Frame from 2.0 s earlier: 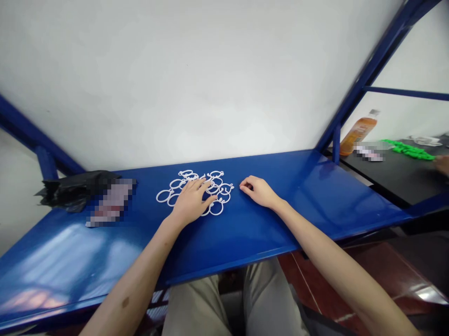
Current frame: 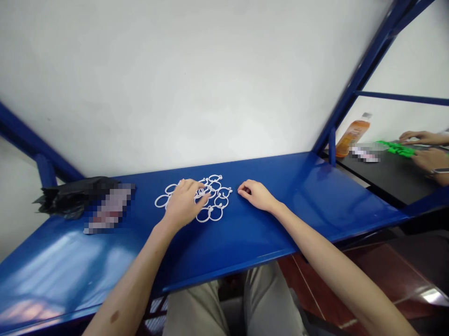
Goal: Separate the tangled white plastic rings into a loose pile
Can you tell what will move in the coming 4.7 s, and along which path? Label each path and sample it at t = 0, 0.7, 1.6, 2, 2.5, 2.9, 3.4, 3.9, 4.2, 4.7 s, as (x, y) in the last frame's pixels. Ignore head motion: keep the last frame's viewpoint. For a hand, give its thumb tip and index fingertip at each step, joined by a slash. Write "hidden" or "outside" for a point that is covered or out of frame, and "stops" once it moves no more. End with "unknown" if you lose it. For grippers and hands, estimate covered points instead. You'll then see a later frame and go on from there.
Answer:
white plastic ring: (215, 214) hidden hidden (220, 199) (223, 202) (225, 206) (227, 201) (219, 196) (224, 199) (225, 206)
left hand: (208, 193)/(205, 189) (215, 201)/(216, 202) (213, 190)/(213, 193) (219, 196)/(219, 197) (216, 201)/(225, 194) (214, 204)/(221, 200) (228, 209)/(226, 198) (225, 202)/(217, 192) (225, 200)/(222, 201) (220, 203)/(219, 212)
right hand: (240, 191)/(239, 193) (240, 191)/(239, 194) (240, 192)/(239, 194) (234, 196)/(229, 182) (230, 204)/(225, 204) (230, 204)/(223, 202) (233, 199)/(230, 201) (228, 197)/(228, 194) (227, 197)/(228, 198) (229, 205)/(226, 209)

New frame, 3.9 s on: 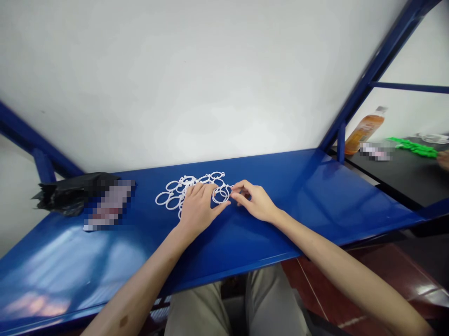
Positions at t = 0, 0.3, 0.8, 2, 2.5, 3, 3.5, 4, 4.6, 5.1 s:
white plastic ring: (222, 195) (227, 198) (228, 206) (271, 182) stops
white plastic ring: hidden hidden hidden (228, 203) (228, 202) (233, 204) (266, 178) (263, 177) stops
white plastic ring: hidden hidden hidden (227, 191) (227, 191) (227, 191) (227, 201) (224, 194) (228, 204) (271, 178)
left hand: (228, 200)/(219, 190) (228, 199)/(224, 199) (222, 201)/(222, 211) (223, 194)/(227, 196) (221, 197)/(223, 200) (224, 200)/(224, 205) (227, 206)/(227, 209) (222, 192)/(222, 189) (221, 201)/(226, 204) (214, 195)/(215, 197)
right hand: (231, 196)/(231, 192) (231, 195)/(231, 196) (232, 204)/(229, 208) (231, 202)/(227, 197) (230, 203)/(230, 204) (231, 203)/(228, 204) (271, 174)/(269, 171) (232, 195)/(231, 191) (231, 205)/(227, 207) (271, 172)/(271, 166)

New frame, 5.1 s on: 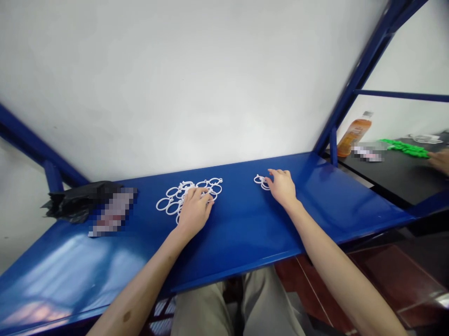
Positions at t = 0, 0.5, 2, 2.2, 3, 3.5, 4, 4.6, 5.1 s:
white plastic ring: hidden (222, 199) (262, 181) (261, 181) (258, 180) (258, 180) hidden hidden hidden
white plastic ring: hidden hidden (225, 203) (227, 200) (227, 208) (226, 208) (239, 195) (252, 193) (252, 193)
left hand: (212, 200)/(214, 201) (227, 209)/(229, 210) (221, 207)/(224, 210) (220, 204)/(224, 208) (220, 203)/(221, 211) (218, 203)/(220, 212) (218, 203)/(215, 202) (218, 209)/(223, 208) (216, 208)/(216, 210)
right hand: (267, 176)/(267, 170) (230, 201)/(228, 198) (261, 176)/(262, 173) (245, 185)/(245, 182) (228, 204)/(230, 208) (230, 205)/(229, 209) (240, 189)/(238, 190) (262, 179)/(261, 180) (247, 184)/(246, 186)

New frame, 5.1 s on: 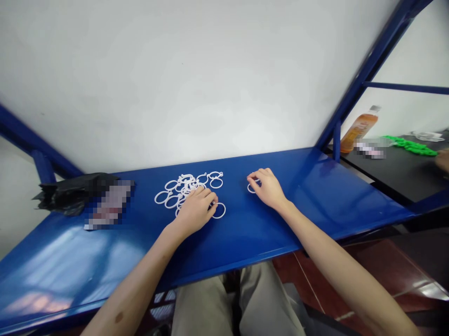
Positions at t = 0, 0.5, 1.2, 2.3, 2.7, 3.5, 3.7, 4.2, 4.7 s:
white plastic ring: (218, 210) (228, 198) (227, 205) (262, 185) stops
white plastic ring: (216, 183) (216, 183) (216, 183) (222, 192) (225, 195) (232, 198) (229, 199) (228, 202) (234, 194)
white plastic ring: (215, 175) (215, 175) (215, 175) (218, 185) (222, 189) (226, 191) stops
left hand: (216, 202)/(217, 204) (223, 196)/(221, 193) (219, 200)/(220, 208) (222, 199)/(222, 197) (225, 198)/(224, 200) (231, 203)/(233, 203) (221, 191)/(221, 192) (223, 195)/(226, 205) (227, 200)/(227, 198)
right hand: (249, 178)/(247, 180) (231, 194)/(227, 191) (229, 204)/(223, 204) (260, 180)/(257, 182) (253, 178)/(249, 178) (232, 190)/(234, 189) (231, 193)/(233, 196) (231, 195)/(233, 200) (236, 189)/(233, 189)

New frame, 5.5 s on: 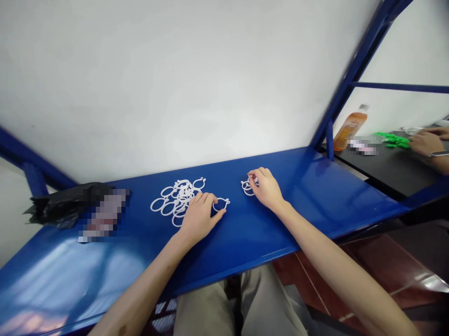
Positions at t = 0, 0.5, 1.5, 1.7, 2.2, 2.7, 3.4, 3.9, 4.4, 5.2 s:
white plastic ring: (220, 204) (227, 206) (225, 207) (232, 199) (255, 180) hidden hidden hidden hidden hidden
white plastic ring: (199, 184) (199, 184) (199, 184) (199, 184) (213, 187) (224, 197) (233, 196) (234, 205) (231, 197) (249, 182)
left hand: (223, 208)/(218, 206) (227, 206)/(220, 207) (220, 202)/(216, 210) (223, 203)/(221, 202) (216, 192)/(215, 193) (229, 200)/(227, 194) (230, 192)/(232, 186) (230, 198)/(231, 198) (228, 190)/(229, 191) (193, 184)/(193, 187)
right hand: (251, 178)/(247, 177) (227, 201)/(226, 202) (227, 206)/(224, 209) (234, 194)/(229, 195) (262, 177)/(258, 178) (258, 176)/(258, 177) (236, 192)/(230, 192) (234, 199)/(229, 202) (236, 193)/(235, 192) (251, 175)/(255, 178)

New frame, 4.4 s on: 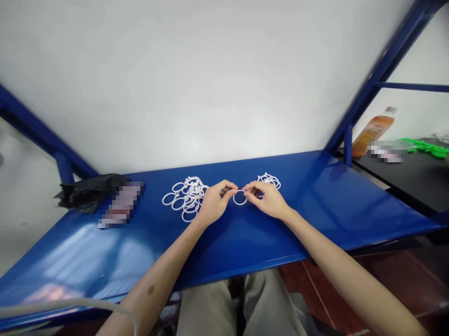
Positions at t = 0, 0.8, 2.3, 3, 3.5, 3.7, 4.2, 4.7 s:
white plastic ring: (240, 197) (258, 183) hidden hidden hidden hidden hidden hidden
white plastic ring: hidden hidden (238, 200) (254, 174) stops
left hand: (236, 190)/(237, 191) (202, 181)/(202, 185) (236, 195)/(240, 198) (215, 192)/(210, 190) (210, 192)/(213, 189) (216, 191)/(219, 187) (230, 192)/(232, 187) (228, 191)/(227, 191)
right hand: (245, 194)/(243, 192) (260, 176)/(263, 180) (240, 197)/(240, 199) (259, 170)/(258, 171) (262, 171)/(261, 173) (244, 183)/(241, 183) (237, 192)/(234, 193) (240, 187)/(239, 191)

